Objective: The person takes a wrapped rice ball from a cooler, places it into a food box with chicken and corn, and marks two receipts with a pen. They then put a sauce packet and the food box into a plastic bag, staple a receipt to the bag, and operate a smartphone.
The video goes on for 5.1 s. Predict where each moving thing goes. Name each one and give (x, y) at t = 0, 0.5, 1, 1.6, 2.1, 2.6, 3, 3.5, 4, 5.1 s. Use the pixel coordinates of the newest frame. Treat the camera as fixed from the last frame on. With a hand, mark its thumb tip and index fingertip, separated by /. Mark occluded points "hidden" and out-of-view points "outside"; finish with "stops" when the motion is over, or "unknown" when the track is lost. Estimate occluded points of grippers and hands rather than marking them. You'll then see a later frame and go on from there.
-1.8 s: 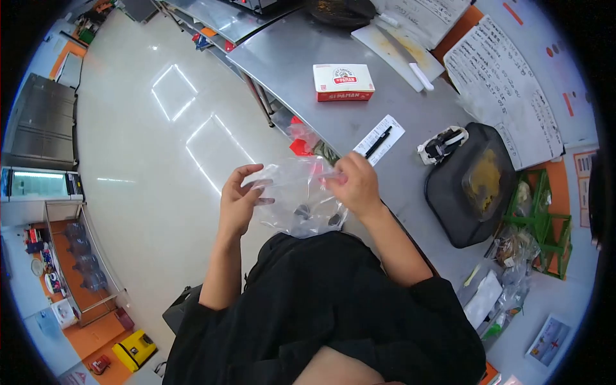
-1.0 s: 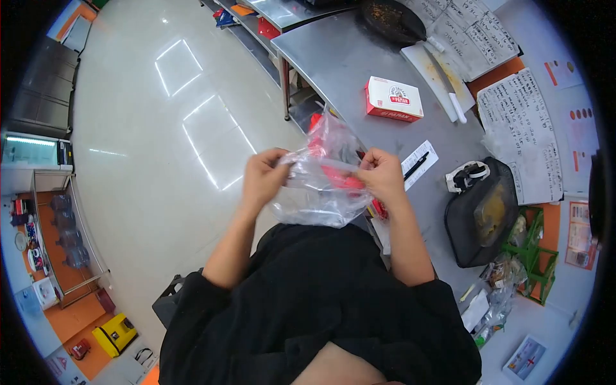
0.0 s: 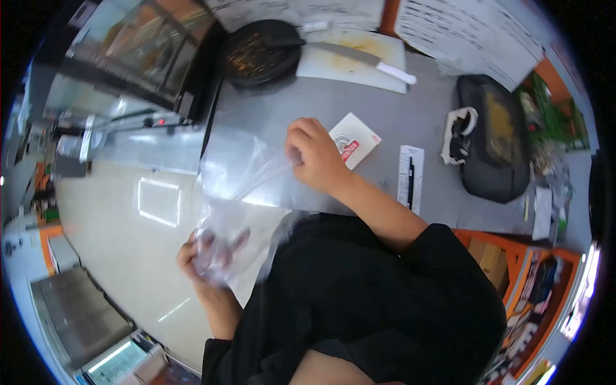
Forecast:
clear plastic carrier bag: (241, 202) (376, 186) (467, 200) (488, 225) (487, 217) (498, 221) (504, 220) (370, 206) (348, 215) (343, 200)
red and white food box: (353, 141) (353, 141) (353, 141) (353, 141) (353, 141) (353, 141) (353, 141) (353, 141) (353, 141) (346, 193)
small clear plastic packet: hidden hidden hidden (567, 149) (560, 143) (575, 154) (566, 164) (372, 203) (341, 216) hidden
left hand: (203, 242)/(210, 225) (292, 136)/(304, 122) (444, 193)/(446, 175) (477, 226)/(477, 212) (480, 226)/(478, 216) (489, 228)/(486, 217) (491, 229)/(489, 207) (356, 233)/(341, 200) (329, 240)/(310, 208) (319, 228)/(306, 188)
right hand: (300, 152)/(290, 147) (459, 222)/(461, 202) (479, 234)/(493, 218) (563, 167)/(563, 167) (555, 135)/(555, 137) (577, 157)/(578, 156) (567, 185)/(566, 178) (369, 223)/(363, 210) (355, 201)/(336, 185) (356, 215)/(340, 174)

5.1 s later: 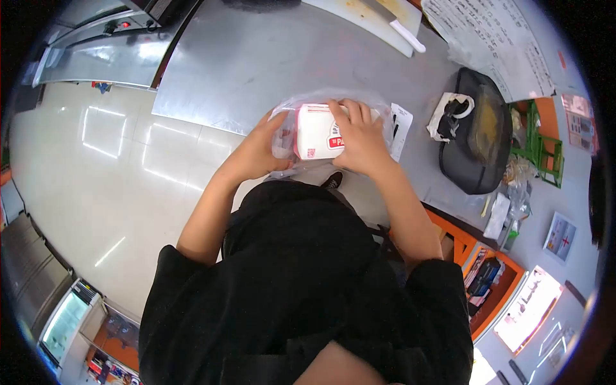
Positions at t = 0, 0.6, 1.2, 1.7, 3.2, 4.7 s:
clear plastic carrier bag: (327, 135) (326, 123) (356, 113) (339, 122) (386, 80) (347, 86)
red and white food box: (327, 131) (329, 118) (339, 108) (324, 111) (373, 97) (336, 108)
left hand: (288, 162)/(284, 109) (265, 132)/(252, 97) (287, 81)/(285, 45) (284, 119)/(282, 78) (350, 77)/(316, 5) (349, 97)/(340, 63)
right hand: (335, 159)/(331, 104) (393, 136)/(395, 131) (455, 119)/(450, 112) (329, 130)/(331, 89) (449, 74)/(451, 56) (382, 40)/(386, 12)

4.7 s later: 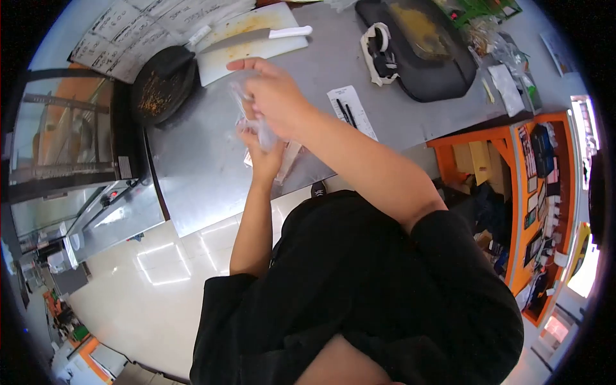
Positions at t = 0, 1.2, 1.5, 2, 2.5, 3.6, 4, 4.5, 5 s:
clear plastic carrier bag: (269, 140) (293, 78) (323, 107) (268, 158) (259, 171) (295, 159) (286, 158) (313, 173) (311, 184)
red and white food box: (281, 157) (386, 82) (425, 94) (323, 133) (301, 154) (324, 149) (307, 157) (298, 165) (298, 165)
left hand: (286, 136)/(258, 119) (280, 41)/(298, 48) (331, 33)/(327, 39) (258, 135)/(255, 134) (252, 162)/(243, 166) (310, 174)/(299, 161) (301, 172)/(297, 171) (287, 178)/(286, 163) (300, 179)/(293, 168)
right hand: (245, 100)/(229, 73) (324, 108)/(341, 92) (368, 96)/(329, 77) (487, 104)/(489, 100) (482, 101)/(481, 90) (391, 122)/(386, 117) (309, 172)/(304, 164) (319, 180)/(308, 163) (315, 183)/(310, 168)

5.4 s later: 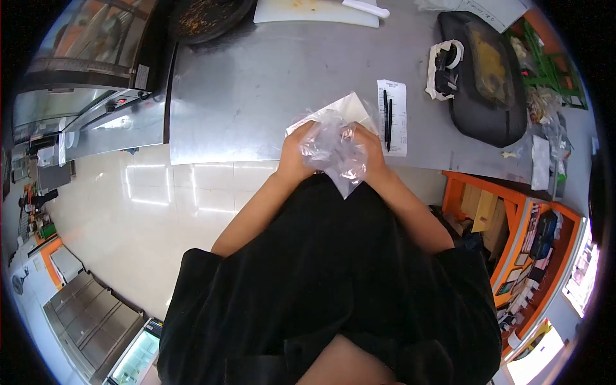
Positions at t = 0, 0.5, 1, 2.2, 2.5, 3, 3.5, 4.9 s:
clear plastic carrier bag: (333, 146) (313, 119) (309, 117) (319, 122) (319, 121) (324, 124) (332, 134) (342, 134)
left hand: (331, 152)/(327, 128) (326, 130)/(323, 127) (324, 128)/(318, 122) (330, 131)/(324, 129) (331, 130)/(323, 128) (332, 136)/(324, 126) (337, 139)/(330, 125) (256, 180)/(249, 169)
right hand: (338, 148)/(339, 133) (341, 130)/(345, 124) (333, 131)/(345, 124) (340, 125)/(358, 130) (341, 124)/(358, 130) (338, 130)/(351, 122) (348, 131)/(356, 118) outside

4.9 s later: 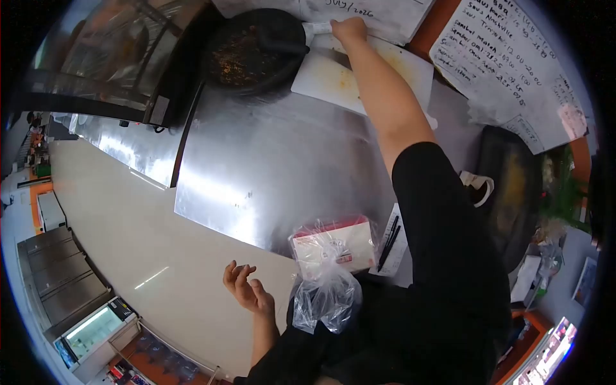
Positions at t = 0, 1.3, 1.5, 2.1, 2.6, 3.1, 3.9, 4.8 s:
clear plastic carrier bag: (330, 269) (330, 269) (330, 269) (330, 269) (330, 269) (349, 267) (320, 273) (323, 272)
red and white food box: (333, 247) (333, 247) (333, 247) (333, 247) (333, 247) (353, 251) (342, 238) (342, 238)
short white receipt: (319, 29) (422, 288) (423, 290) (434, 293) (428, 290) (430, 289) (354, 304) (352, 283)
left hand: (252, 280)/(247, 263) (418, 277)/(420, 265) (419, 278)/(420, 267) (432, 279)/(435, 261) (422, 283)/(428, 269) (373, 280)/(361, 250) (336, 265)/(341, 255) (343, 256)/(345, 247)
right hand: (329, 20)/(343, 27) (461, 205)/(458, 204) (450, 215)/(448, 216) (448, 273)/(445, 267) (437, 268)/(441, 253) (434, 270)/(439, 262) (351, 285)/(359, 275) (345, 257)/(359, 247)

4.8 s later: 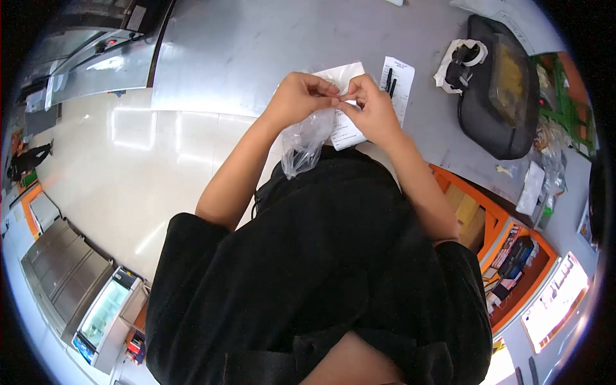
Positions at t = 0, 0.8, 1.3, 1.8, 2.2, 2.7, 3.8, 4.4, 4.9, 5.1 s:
clear plastic carrier bag: (313, 130) (313, 120) (313, 121) (311, 120) (306, 120) (306, 123) (323, 93) (378, 134) (518, 195) (523, 181)
red and white food box: (334, 89) (334, 89) (334, 89) (334, 89) (334, 89) (334, 89) (334, 89) (396, 132) (514, 197) (517, 183)
short white receipt: (348, 129) (344, 126) (347, 125) (346, 121) (345, 116) (348, 115) (352, 105) (393, 127) (527, 191) (530, 180)
left hand: (334, 101)/(334, 95) (331, 96)/(330, 84) (331, 107)/(332, 100) (331, 107)/(330, 101) (328, 103)/(332, 98) (334, 105)/(337, 98) (301, 112)/(299, 65) (361, 126)/(364, 104) (527, 183)/(525, 177) (531, 170)/(528, 165)
right hand: (336, 106)/(351, 92) (339, 99)/(354, 90) (341, 101)/(349, 92) (339, 101)/(348, 82) (341, 107)/(350, 65) (344, 105)/(359, 56) (428, 141)/(433, 135) (449, 196)/(450, 190) (476, 233)/(476, 230) (479, 242)/(479, 240)

